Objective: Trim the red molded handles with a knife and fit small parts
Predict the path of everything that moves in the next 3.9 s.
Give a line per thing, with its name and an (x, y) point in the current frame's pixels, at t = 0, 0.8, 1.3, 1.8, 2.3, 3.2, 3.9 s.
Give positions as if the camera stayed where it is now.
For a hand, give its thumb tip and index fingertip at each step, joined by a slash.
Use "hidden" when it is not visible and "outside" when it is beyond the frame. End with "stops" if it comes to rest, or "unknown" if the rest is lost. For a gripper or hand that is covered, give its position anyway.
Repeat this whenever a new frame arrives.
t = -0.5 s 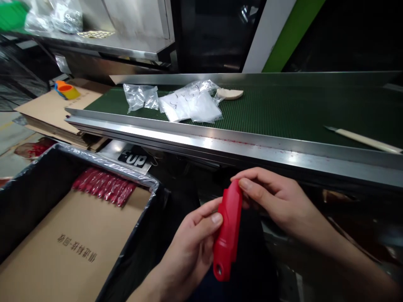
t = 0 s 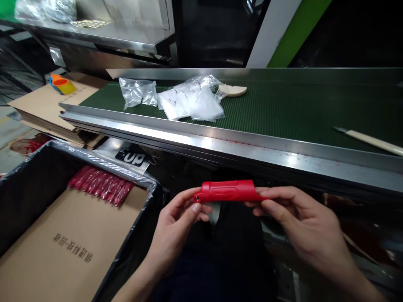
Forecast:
red molded handle: (229, 192) (193, 214) (188, 215) (183, 217) (177, 219) (232, 214) (214, 202)
small clear plastic bag: hidden hidden (201, 111) (204, 100) (209, 224) (209, 210) (202, 211)
left hand: (200, 203)/(202, 190) (200, 218)/(206, 192) unknown

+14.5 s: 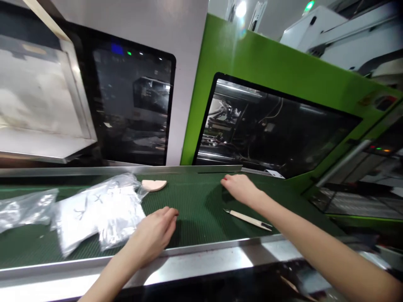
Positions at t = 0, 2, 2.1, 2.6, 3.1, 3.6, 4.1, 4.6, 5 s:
red molded handle: (225, 178) (201, 198) stops
cream-handled trimming knife: (248, 219) hidden hidden hidden hidden outside outside outside outside
left hand: (174, 218)/(178, 220) outside outside outside outside outside outside outside outside

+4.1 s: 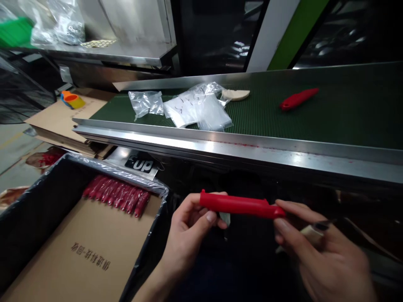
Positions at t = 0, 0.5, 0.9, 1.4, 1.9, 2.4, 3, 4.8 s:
red molded handle: (242, 206) (222, 194) (228, 185) (241, 193) (215, 223) (211, 251) (212, 256) (202, 225)
cream-handled trimming knife: (307, 236) (274, 216) (284, 208) (298, 216) (268, 199) (238, 213) (235, 211) (245, 253)
left hand: (217, 212)/(217, 203) (189, 193)/(191, 189) (196, 176)/(200, 177) (210, 185)/(217, 184) (214, 201)/(215, 187) (212, 225)/(222, 211) (213, 232)/(223, 219) (202, 200)/(206, 191)
right hand: (278, 224)/(281, 203) (257, 204)/(257, 189) (263, 194)/(262, 185) (278, 203)/(271, 194) (259, 212)/(251, 186) (252, 222)/(230, 199) (257, 222)/(234, 211) (266, 258)/(243, 250)

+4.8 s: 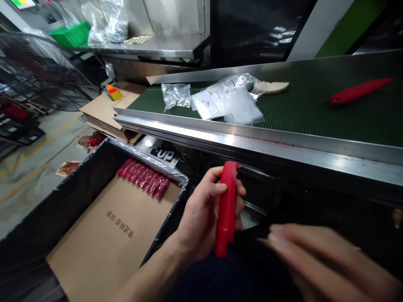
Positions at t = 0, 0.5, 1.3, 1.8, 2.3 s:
red molded handle: (227, 208) (239, 240) (240, 244) (237, 243) (240, 248)
cream-handled trimming knife: (269, 243) (271, 209) (278, 206) (271, 206) (276, 202)
left hand: (228, 186)/(233, 178) (273, 243)/(252, 221) (269, 243)/(254, 224) (254, 233)/(260, 220) (257, 248)/(265, 231)
right hand: (292, 254)/(269, 238) (296, 234)/(280, 210) (304, 228)/(286, 206) (299, 235)/(273, 213) (302, 227)/(282, 208)

